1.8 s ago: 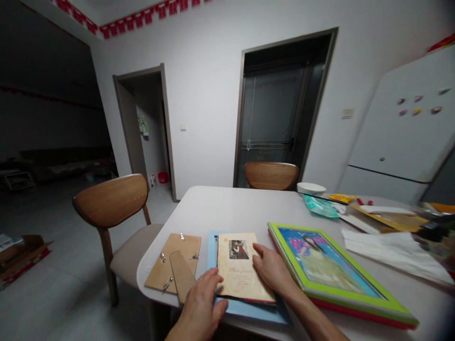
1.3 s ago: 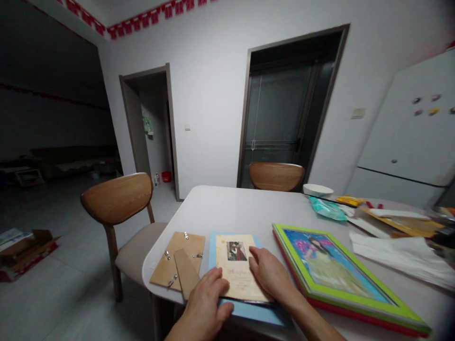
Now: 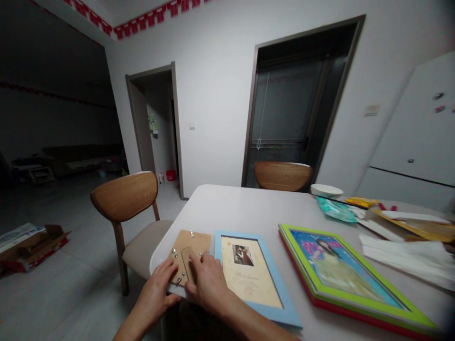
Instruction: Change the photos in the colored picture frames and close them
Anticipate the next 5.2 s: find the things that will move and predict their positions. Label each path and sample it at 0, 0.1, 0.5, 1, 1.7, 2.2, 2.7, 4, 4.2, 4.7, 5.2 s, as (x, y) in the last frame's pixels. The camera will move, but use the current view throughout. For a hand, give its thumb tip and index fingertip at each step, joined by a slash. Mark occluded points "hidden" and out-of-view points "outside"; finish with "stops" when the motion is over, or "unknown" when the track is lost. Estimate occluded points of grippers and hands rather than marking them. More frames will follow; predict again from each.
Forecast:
light blue picture frame: (249, 275) (249, 275) (249, 275) (249, 275) (245, 268) (242, 267) (243, 269) (242, 270) (242, 275) (244, 276) (245, 278)
brown backing board with stand: (188, 257) (189, 264) (186, 263) (243, 267) (241, 266) (237, 263) (239, 266) (241, 276) stops
left hand: (176, 294)/(179, 268) (175, 293)/(178, 267) (176, 290)/(178, 268) (242, 302)/(237, 281) (242, 318)/(235, 297) (234, 312)/(230, 294) (232, 310)/(228, 292) (231, 317)/(228, 288) (231, 319)/(229, 289) (238, 332)/(236, 294) outside/(252, 304)
right hand: (190, 284)/(191, 260) (193, 278)/(190, 257) (192, 284)/(188, 259) (265, 289)/(250, 270) (246, 290)/(242, 293) (253, 280)/(244, 278) (259, 263)/(258, 270) (233, 237)/(237, 240) (235, 238)/(238, 241) (240, 234)/(241, 239) (239, 242)/(239, 244)

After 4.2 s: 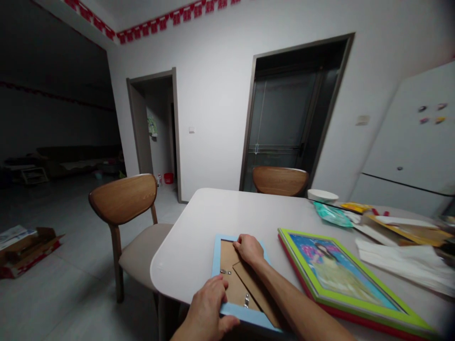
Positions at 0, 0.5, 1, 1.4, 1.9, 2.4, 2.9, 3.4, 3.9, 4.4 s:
light blue picture frame: (244, 278) (247, 280) (247, 282) (248, 284) (249, 282) (251, 284) (249, 284) (252, 282) (274, 261) (356, 267)
pink portrait photo with cream back: hidden hidden hidden hidden hidden hidden hidden hidden (277, 247) (353, 263)
left hand: (234, 323)/(231, 292) (242, 337)/(239, 298) outside/(255, 308) (259, 340)/(254, 304) outside/(260, 306) outside/(264, 310) outside/(267, 311) outside/(264, 304) (273, 254)/(262, 241) (333, 291)/(312, 258)
right hand: (236, 241)/(238, 244) (240, 237)/(241, 243) (239, 245)/(240, 247) (240, 243)/(241, 244) (247, 240)/(244, 244) (245, 248)/(244, 252) (241, 246)/(242, 246) (244, 234)/(245, 238) (279, 258)/(260, 259) (361, 252)/(364, 258)

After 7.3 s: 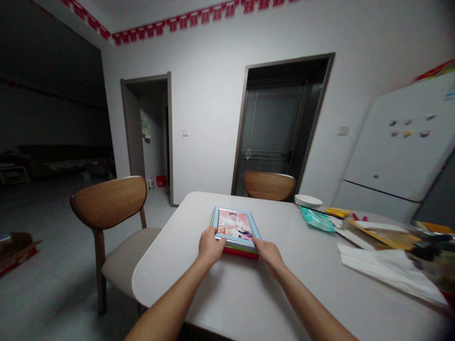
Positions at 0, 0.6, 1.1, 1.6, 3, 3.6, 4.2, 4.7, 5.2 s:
light blue picture frame: (235, 226) (248, 290) (257, 301) (247, 293) (239, 295) stops
brown backing board with stand: hidden (254, 280) (254, 299) (244, 291) (239, 294) stops
left hand: (223, 240)/(221, 230) (241, 273)/(239, 247) (226, 291)/(226, 268) (216, 287)/(213, 263) (214, 291)/(212, 267) (214, 292)/(215, 270) (214, 290)/(217, 273) (213, 290)/(215, 272) (217, 283)/(214, 267)
right hand: (254, 236)/(255, 244) (265, 335)/(248, 299) outside/(214, 316) (240, 325)/(228, 305) (249, 335)/(237, 336) (240, 288)/(235, 291) (240, 277)/(232, 266) (249, 318)/(239, 294) (251, 303)/(242, 286)

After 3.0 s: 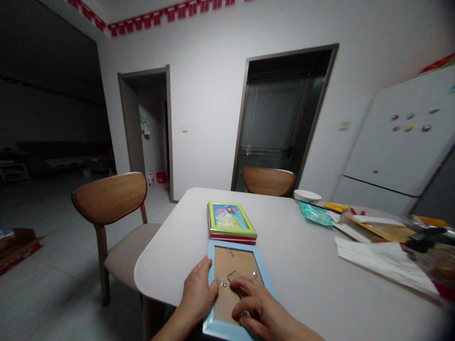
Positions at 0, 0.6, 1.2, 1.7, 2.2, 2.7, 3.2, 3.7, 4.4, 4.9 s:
light blue picture frame: (237, 284) (237, 286) (236, 285) (238, 286) (239, 286) (246, 294) (246, 294) (258, 293) (262, 292) (262, 295)
pink portrait photo with cream back: hidden hidden hidden hidden hidden (243, 285) (243, 285) (251, 278) (215, 272) (222, 280)
brown backing board with stand: (237, 282) (237, 282) (237, 282) (237, 282) (239, 283) (192, 268) (180, 272) (173, 273) stops
left hand: (213, 281)/(211, 259) (213, 282)/(214, 262) (213, 281)/(216, 265) (212, 280)/(214, 264) (216, 274)/(213, 259) (179, 256)/(181, 255) (165, 263)/(163, 250) (252, 329)/(242, 286) (198, 284)/(195, 262) (208, 317)/(207, 282)
right hand: (246, 321)/(235, 322) (238, 278)/(233, 281) (238, 268)/(230, 258) (246, 305)/(237, 284) (249, 292)/(240, 277) (256, 269)/(255, 259) (257, 281)/(251, 267) (272, 269)/(265, 254) (282, 272)/(280, 261) (282, 277)/(280, 268)

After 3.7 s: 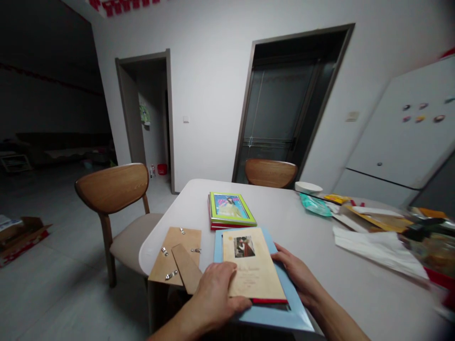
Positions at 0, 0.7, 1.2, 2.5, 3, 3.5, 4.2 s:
pink portrait photo with cream back: (250, 263) (215, 258) (222, 265) (269, 264) (259, 272) (256, 272) (253, 265)
left hand: (249, 307)/(241, 270) (199, 268)/(197, 248) (209, 297)/(208, 266) (234, 281)/(230, 263) unknown
right hand: (270, 256)/(264, 242) (279, 258)/(278, 249) (280, 263)/(278, 255) (279, 251)/(272, 240) (267, 257)/(261, 244) (266, 255)/(266, 249) (234, 267)/(230, 260)

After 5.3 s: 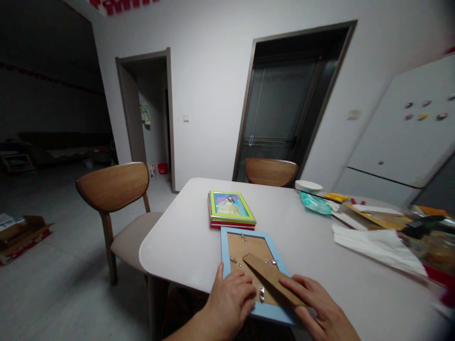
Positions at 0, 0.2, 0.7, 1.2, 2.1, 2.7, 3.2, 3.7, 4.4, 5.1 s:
light blue picture frame: (255, 271) (250, 266) (245, 265) (243, 265) (238, 266) (237, 265) (239, 266) (240, 265) (279, 274) (338, 256)
brown backing board with stand: (254, 268) (248, 263) (240, 264) (240, 264) (240, 264) (240, 264) (240, 264) (240, 264) (275, 272) (332, 254)
left hand: (256, 303)/(262, 298) (252, 332)/(250, 295) (228, 319)/(228, 298) (232, 316)/(230, 295) (232, 319)/(229, 296) (232, 317)/(228, 296) (229, 314)/(228, 297) (226, 314)/(225, 298) (268, 326)/(266, 303) (331, 305)/(320, 276)
right hand: (294, 302)/(279, 281) (285, 305)/(273, 279) (263, 258)/(257, 257) (262, 259)/(257, 262) (231, 234)/(233, 238) (225, 255)/(223, 258) (223, 260)/(219, 264) (251, 307)/(238, 300) (309, 281)/(303, 264) (377, 259)/(358, 249)

